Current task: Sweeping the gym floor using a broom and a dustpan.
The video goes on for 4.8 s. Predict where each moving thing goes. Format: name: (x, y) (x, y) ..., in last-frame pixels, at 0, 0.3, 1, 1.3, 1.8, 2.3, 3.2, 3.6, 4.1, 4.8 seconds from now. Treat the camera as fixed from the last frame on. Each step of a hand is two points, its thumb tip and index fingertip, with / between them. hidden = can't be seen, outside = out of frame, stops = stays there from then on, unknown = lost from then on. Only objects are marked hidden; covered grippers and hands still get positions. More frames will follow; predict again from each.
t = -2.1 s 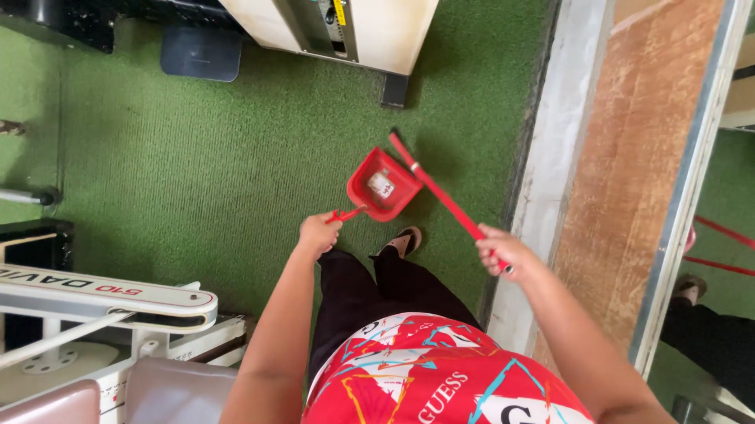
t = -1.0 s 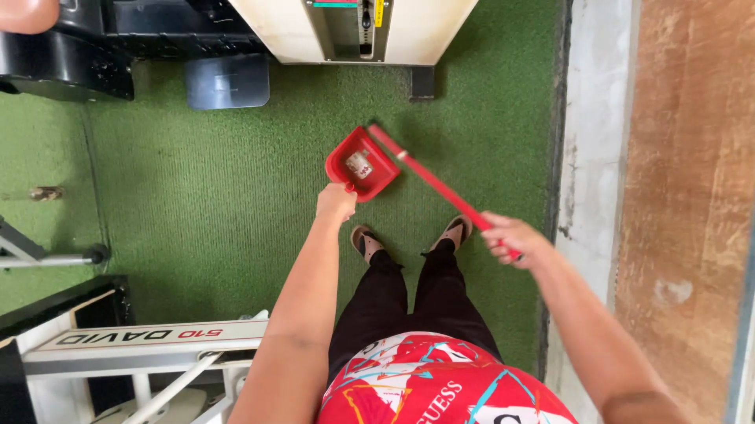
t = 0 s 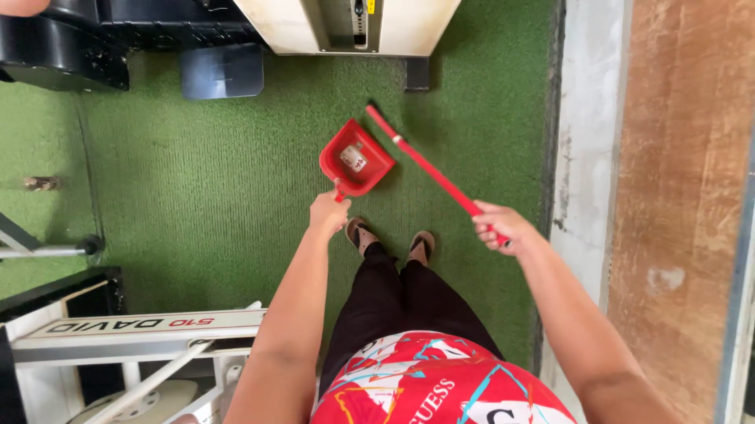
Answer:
red long-handled dustpan: (354, 159) (377, 183) (403, 207) (403, 208) (396, 214) (364, 232) (302, 265) (297, 270) (280, 277) (240, 290)
red broom with black bristles: (425, 165) (526, 136) (452, 227) (524, 171) (447, 229) (493, 204) (368, 277) (414, 231) (341, 288) (301, 257)
left hand: (349, 202)/(347, 194) (357, 220)/(351, 210) (393, 245)/(387, 236) (394, 250)/(386, 241) (393, 250)/(387, 241) (334, 282)/(327, 270) (290, 295)/(287, 288) (284, 298)/(283, 298) (267, 315)/(267, 305) (247, 318)/(240, 312)
right hand: (474, 221)/(473, 202) (542, 168)/(547, 167) (502, 271)/(494, 249) (548, 220)/(549, 202) (465, 280)/(466, 253) (531, 248)/(529, 231) (415, 311)/(411, 293) (415, 274)/(424, 257) (375, 329)/(376, 306) (332, 304)/(333, 276)

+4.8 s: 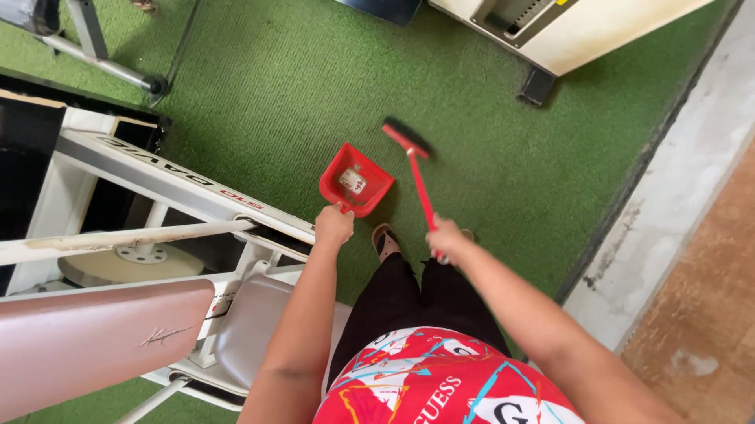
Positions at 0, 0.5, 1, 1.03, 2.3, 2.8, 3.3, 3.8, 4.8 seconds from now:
red long-handled dustpan: (354, 181) (348, 180) (348, 178) (348, 178) (438, 32) (452, 14) (442, 16) outside outside
red broom with black bristles: (419, 181) (437, 166) (401, 200) (396, 205) (593, 123) (476, 73) (569, 103) (455, 51) (441, 15)
left hand: (350, 210)/(339, 203) (344, 209)/(339, 210) (343, 208)/(337, 205) (343, 207)/(337, 204) (414, 41)/(409, 43) (432, 29)/(427, 34) (421, 30)/(409, 38) outside/(416, 4) outside
right hand: (430, 238)/(437, 214) (472, 220)/(472, 196) (418, 257)/(425, 229) (417, 259)/(423, 231) (591, 136)/(594, 137) (480, 122)/(483, 120) (547, 134)/(550, 135) (429, 94)/(436, 93) (408, 49)/(424, 52)

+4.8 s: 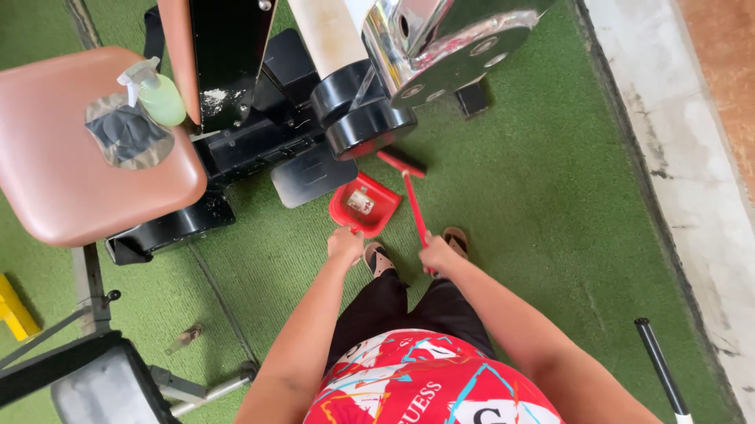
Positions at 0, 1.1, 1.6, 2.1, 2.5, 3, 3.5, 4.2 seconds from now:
red long-handled dustpan: (362, 204) (360, 210) (363, 228) (362, 243) (333, 258) (257, 264) (244, 262) (233, 268)
red broom with black bristles: (414, 204) (402, 226) (412, 238) (442, 228) (474, 202) (378, 233) (295, 292) (315, 282)
left hand: (359, 230)/(355, 233) (361, 240)/(352, 231) (355, 265)/(357, 265) (351, 289)/(348, 282) (311, 301)/(312, 296) (252, 293)/(252, 289) (240, 283)/(236, 284) (224, 297)/(226, 293)
right hand: (423, 252)/(427, 233) (423, 282)/(427, 255) (443, 284)/(443, 256) (480, 266)/(481, 242) (497, 229)/(500, 220) (378, 266)/(382, 262) (329, 342)/(336, 315) (307, 331)/(315, 317)

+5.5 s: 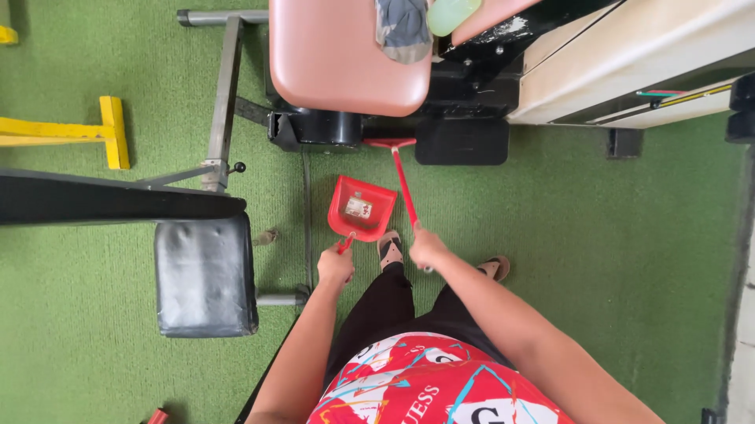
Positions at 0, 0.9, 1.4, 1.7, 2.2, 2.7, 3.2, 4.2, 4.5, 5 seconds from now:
red long-handled dustpan: (360, 208) (361, 210) (370, 216) (373, 228) (360, 251) (355, 244) (343, 236) (315, 261) (315, 275) (349, 293)
red broom with black bristles: (405, 188) (404, 215) (428, 251) (504, 232) (541, 214) (458, 232) (412, 243) (352, 253) (331, 236) (286, 208)
left hand: (348, 250)/(348, 245) (355, 244)/(357, 247) (350, 260)/(348, 253) (344, 277)/(340, 269) (334, 311)/(332, 301) (339, 302)/(329, 293) (335, 287)/(328, 280) (331, 325)/(324, 315) (353, 325)/(341, 319) (394, 324)/(383, 325)
right hand: (418, 249)/(421, 221) (423, 272)/(426, 244) (473, 308)/(468, 278) (531, 276)/(533, 259) (557, 239)/(559, 242) (451, 277)/(453, 269) (448, 288)/(447, 265) (400, 273)/(389, 248) (377, 232)/(365, 224) (334, 207)/(323, 203)

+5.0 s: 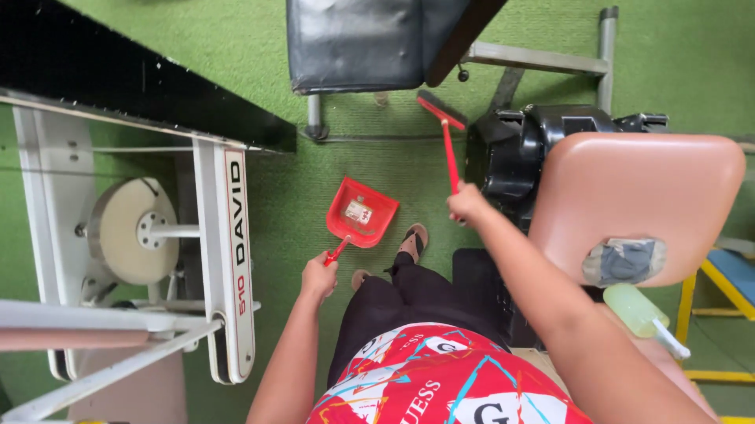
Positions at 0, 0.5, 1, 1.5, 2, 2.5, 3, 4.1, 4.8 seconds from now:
red long-handled dustpan: (360, 213) (353, 220) (347, 227) (343, 239) (316, 274) (304, 287) (271, 308) (261, 312) (256, 315)
red broom with black bristles: (449, 151) (404, 239) (431, 194) (399, 255) (417, 231) (346, 299) (349, 233) (303, 262) (267, 228)
left hand: (334, 262)/(328, 248) (345, 259)/(345, 254) (341, 273)/(339, 265) (332, 283)/(331, 272) (308, 319)/(306, 309) (296, 329)/(299, 323) (272, 355)/(274, 346) (275, 354)/(277, 346) (278, 362)/(276, 355)
right hand: (451, 201)/(452, 187) (449, 277)/(442, 254) (433, 242)/(436, 225) (445, 304)/(441, 276) (418, 272)/(418, 259) (387, 336)/(380, 310) (360, 277)/(357, 262) (343, 304)/(347, 301) (313, 253)/(307, 237)

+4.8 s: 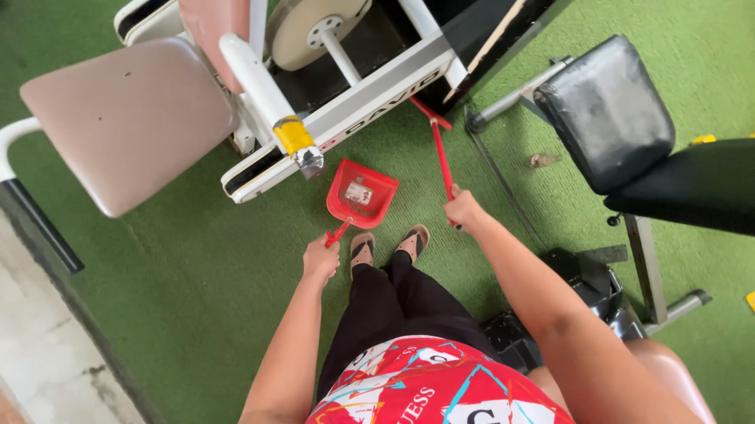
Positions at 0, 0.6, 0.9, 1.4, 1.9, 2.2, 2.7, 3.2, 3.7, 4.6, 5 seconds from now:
red long-handled dustpan: (360, 194) (347, 205) (343, 205) (343, 211) (343, 209) (342, 208) (335, 207) (312, 227) (304, 242) (253, 273) (246, 274)
red broom with black bristles: (441, 154) (397, 231) (423, 162) (387, 242) (430, 162) (399, 210) (412, 170) (399, 178) (360, 242) (288, 288) (362, 244)
left hand: (336, 244)/(334, 236) (335, 246)/(330, 238) (339, 248)/(336, 242) (337, 247)/(336, 241) (339, 251)/(338, 245) (344, 242)/(345, 237) (331, 246)/(333, 247) (312, 269)/(310, 264) (299, 285)/(302, 286) (255, 300)/(254, 306) (231, 309)/(228, 318)
right hand: (448, 210)/(451, 194) (453, 274)/(443, 246) (441, 211)/(444, 189) (431, 288)/(421, 258) (444, 208)/(446, 187) (427, 262)/(426, 255) (448, 208)/(449, 184) (412, 217)/(409, 204) (418, 273)/(412, 248) (313, 333)/(314, 311) (384, 280)/(391, 261)

